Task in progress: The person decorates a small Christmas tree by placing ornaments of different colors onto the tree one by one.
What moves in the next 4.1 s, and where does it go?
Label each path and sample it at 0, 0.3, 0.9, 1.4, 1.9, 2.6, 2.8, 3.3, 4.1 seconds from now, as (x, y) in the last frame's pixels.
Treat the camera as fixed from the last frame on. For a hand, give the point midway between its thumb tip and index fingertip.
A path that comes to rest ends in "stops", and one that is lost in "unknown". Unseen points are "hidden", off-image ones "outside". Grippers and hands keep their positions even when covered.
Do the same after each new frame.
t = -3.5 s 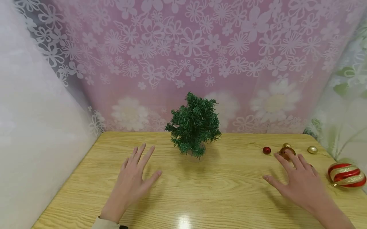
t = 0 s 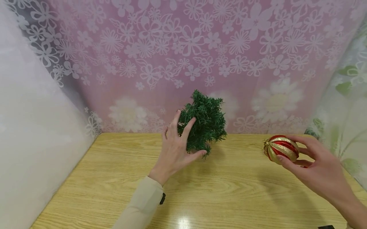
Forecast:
large red and gold striped ornament: (282, 149) (273, 148) (260, 148) (248, 148) (239, 152) (238, 155) (238, 158) (239, 163) (235, 167)
left hand: (204, 135) (205, 135) (211, 142) (223, 155) (224, 156) (220, 158) (219, 158) (219, 161) (219, 161)
right hand: (284, 148) (276, 147) (263, 147) (252, 149) (242, 152) (239, 154) (237, 157) (234, 162) (225, 163)

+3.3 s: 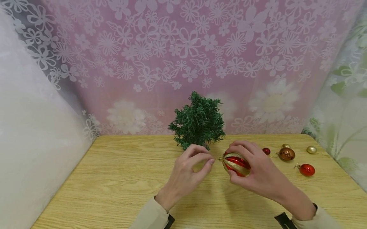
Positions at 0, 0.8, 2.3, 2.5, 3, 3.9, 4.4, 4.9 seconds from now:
large red and gold striped ornament: (236, 163) (233, 167) (209, 164) (204, 159) (200, 141) (200, 137) (197, 139) (198, 139)
left hand: (217, 161) (217, 162) (209, 146) (206, 138) (202, 119) (201, 114) (199, 113) (206, 116)
right hand: (231, 162) (222, 163) (216, 145) (213, 139) (210, 118) (208, 114) (208, 119) (241, 125)

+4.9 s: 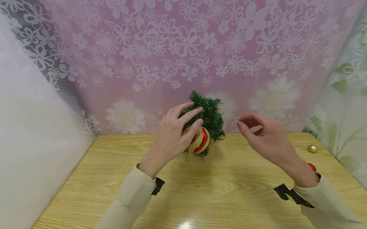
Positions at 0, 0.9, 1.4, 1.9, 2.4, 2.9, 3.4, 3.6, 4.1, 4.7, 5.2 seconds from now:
large red and gold striped ornament: (197, 139) (186, 138) (179, 136) (173, 132) (172, 130) (172, 130) (175, 131) (175, 131) (171, 130) stops
medium shiny red ornament: (311, 168) (311, 168) (311, 168) (307, 169) (309, 169) (304, 162) (287, 153) (283, 150) (274, 149) (263, 153) (246, 155)
left hand: (205, 115) (198, 118) (193, 118) (190, 119) (188, 119) (188, 119) (191, 119) (190, 118) (209, 142) (221, 161) (221, 161)
right hand: (241, 125) (289, 143) (299, 159) (304, 164) (305, 168) (299, 163) (287, 156) (283, 154) (274, 152) (261, 156) (247, 157)

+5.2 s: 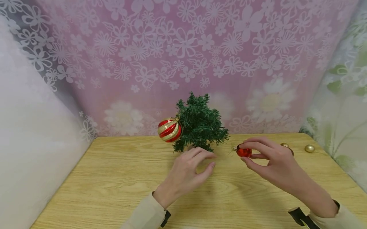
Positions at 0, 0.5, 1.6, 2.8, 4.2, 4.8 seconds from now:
medium shiny red ornament: (244, 151) (235, 153) (230, 157) (239, 162) (219, 166) (211, 166)
left hand: (219, 161) (220, 160) (218, 161) (217, 161) (216, 160) (211, 155)
right hand: (245, 156) (237, 159) (229, 161) (234, 165) (225, 159) (220, 155)

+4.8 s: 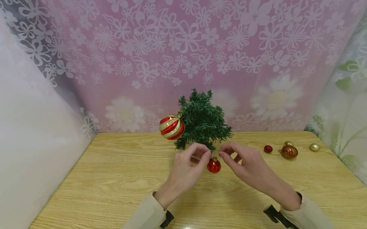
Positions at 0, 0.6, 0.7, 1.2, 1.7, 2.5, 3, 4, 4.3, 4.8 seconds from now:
medium shiny red ornament: (214, 165) (212, 156) (210, 154) (208, 147) (208, 146) (206, 149) stops
left hand: (214, 154) (210, 144) (209, 141) (206, 131) (205, 129) (204, 134) (204, 135) (211, 130) (216, 128) (214, 126)
right hand: (224, 154) (220, 146) (219, 143) (215, 133) (214, 129) (213, 134) (215, 136) (238, 143) (248, 145) (267, 146)

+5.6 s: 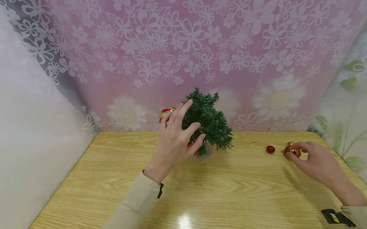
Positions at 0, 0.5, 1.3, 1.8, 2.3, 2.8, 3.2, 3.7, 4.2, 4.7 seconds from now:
large red and gold striped ornament: (169, 117) (169, 113) (172, 109) stops
medium shiny red ornament: (194, 149) (185, 144) (174, 140) stops
shiny bronze ornament: (292, 152) (292, 152) (291, 153) (290, 153) (289, 155) (290, 157) (290, 154) (281, 150) (270, 151) (256, 156)
left hand: (205, 131) (199, 131) (191, 129) (189, 128) (190, 139) (192, 148) (196, 156) (203, 161) (211, 169) (217, 170)
right hand: (290, 152) (296, 155) (291, 156) (292, 157) (290, 154) (290, 157) (289, 155) (282, 152) (271, 155) (258, 160)

